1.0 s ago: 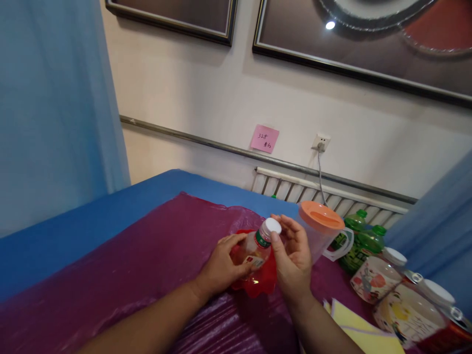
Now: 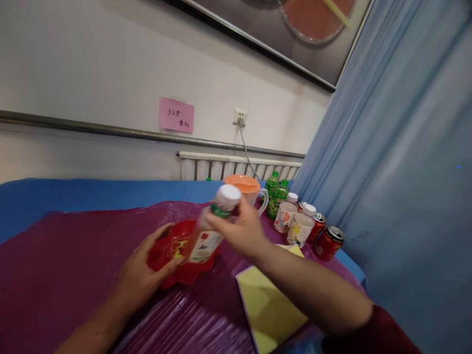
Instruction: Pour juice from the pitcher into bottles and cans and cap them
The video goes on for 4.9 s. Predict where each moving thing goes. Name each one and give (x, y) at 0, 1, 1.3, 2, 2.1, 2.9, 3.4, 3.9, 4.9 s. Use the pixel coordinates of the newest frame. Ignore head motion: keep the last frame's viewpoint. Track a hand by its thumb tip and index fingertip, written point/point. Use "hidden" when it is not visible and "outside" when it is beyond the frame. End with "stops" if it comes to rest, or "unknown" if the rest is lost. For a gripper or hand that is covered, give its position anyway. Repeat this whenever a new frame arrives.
clear bottle with green neck band: (209, 232) (302, 246) (324, 250) stops
white cap of green-banded bottle: (229, 195) (316, 221) (337, 228) stops
left hand: (181, 254)/(169, 228) (169, 247)/(167, 235) (159, 253)/(161, 234) (94, 233)/outside (98, 224)/outside (103, 221)/outside (106, 223)/(22, 190) (103, 229)/(21, 197) (97, 230)/(89, 230)

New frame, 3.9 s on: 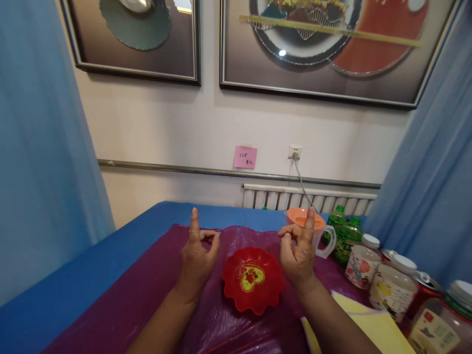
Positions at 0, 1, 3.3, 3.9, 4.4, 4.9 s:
left hand: (216, 234)/(190, 209) (201, 234)/(196, 233) unknown
right hand: (287, 235)/(310, 209) outside (336, 337)/(324, 320) (342, 221)/(341, 219) (334, 226)/(326, 235) (331, 224)/(327, 238)

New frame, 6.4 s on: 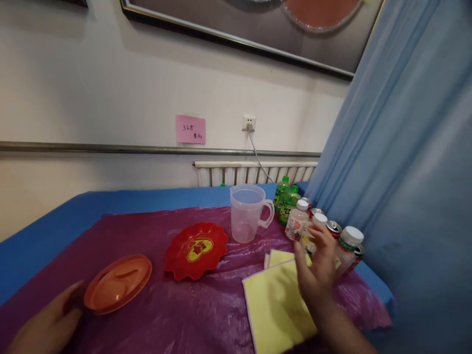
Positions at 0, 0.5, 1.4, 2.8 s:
clear bottle with green neck band: (344, 254) (340, 257) (247, 297) (238, 306)
white cap of green-banded bottle: (353, 235) (354, 236) (242, 246) (204, 265)
right hand: (298, 242)/(312, 230) (328, 261)/(341, 258) (252, 316)/(244, 272) (232, 330)/(240, 284)

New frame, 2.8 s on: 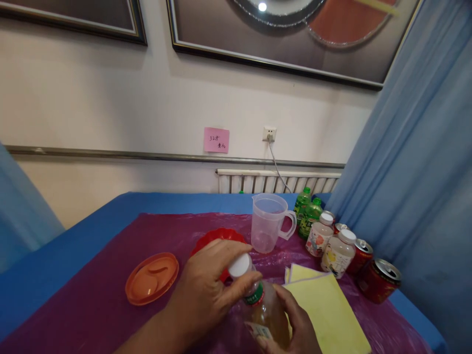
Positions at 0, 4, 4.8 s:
clear bottle with green neck band: (264, 313) (270, 240) (249, 286)
white cap of green-banded bottle: (239, 265) hidden (224, 279)
right hand: (258, 336)/(265, 290) (270, 250)/(276, 225) (260, 302)/(261, 269)

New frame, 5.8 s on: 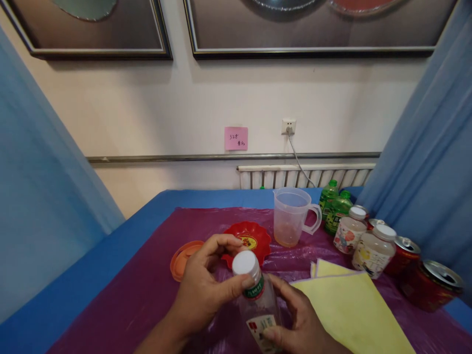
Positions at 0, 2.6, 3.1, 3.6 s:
clear bottle with green neck band: (258, 308) (175, 201) stops
clear bottle with yellow fruit label: (374, 253) (372, 239) (306, 305) (296, 313)
white cap of green-banded bottle: (245, 264) (168, 183) stops
white cap of yellow-label bottle: (384, 232) (380, 219) (307, 277) hidden
left hand: (255, 277)/(240, 249) (236, 279)/(239, 259) (275, 298)/(293, 268) unknown
right hand: (267, 338)/(258, 276) (357, 244)/(379, 244) (306, 342)/(293, 281) outside/(277, 295)

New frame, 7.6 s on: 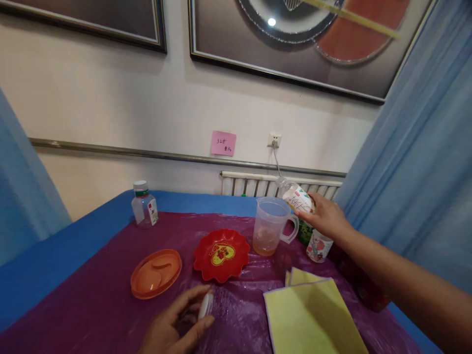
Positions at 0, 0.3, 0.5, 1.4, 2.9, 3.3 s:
clear bottle with yellow fruit label: (296, 197) (270, 243) (246, 274) (253, 272) (255, 271) (257, 269)
white cap of yellow-label bottle: (206, 307) (216, 263) (231, 255) (242, 263) (242, 251) (244, 249)
left hand: (208, 314)/(209, 294) (222, 273)/(218, 250) (236, 265)/(235, 241) (246, 274)/(252, 249) (252, 252)/(243, 241) (251, 257)/(245, 240)
right hand: (298, 211)/(303, 199) (265, 264)/(274, 238) (241, 299)/(251, 261) (252, 287)/(264, 258) (253, 285)/(267, 259) (253, 284)/(268, 259)

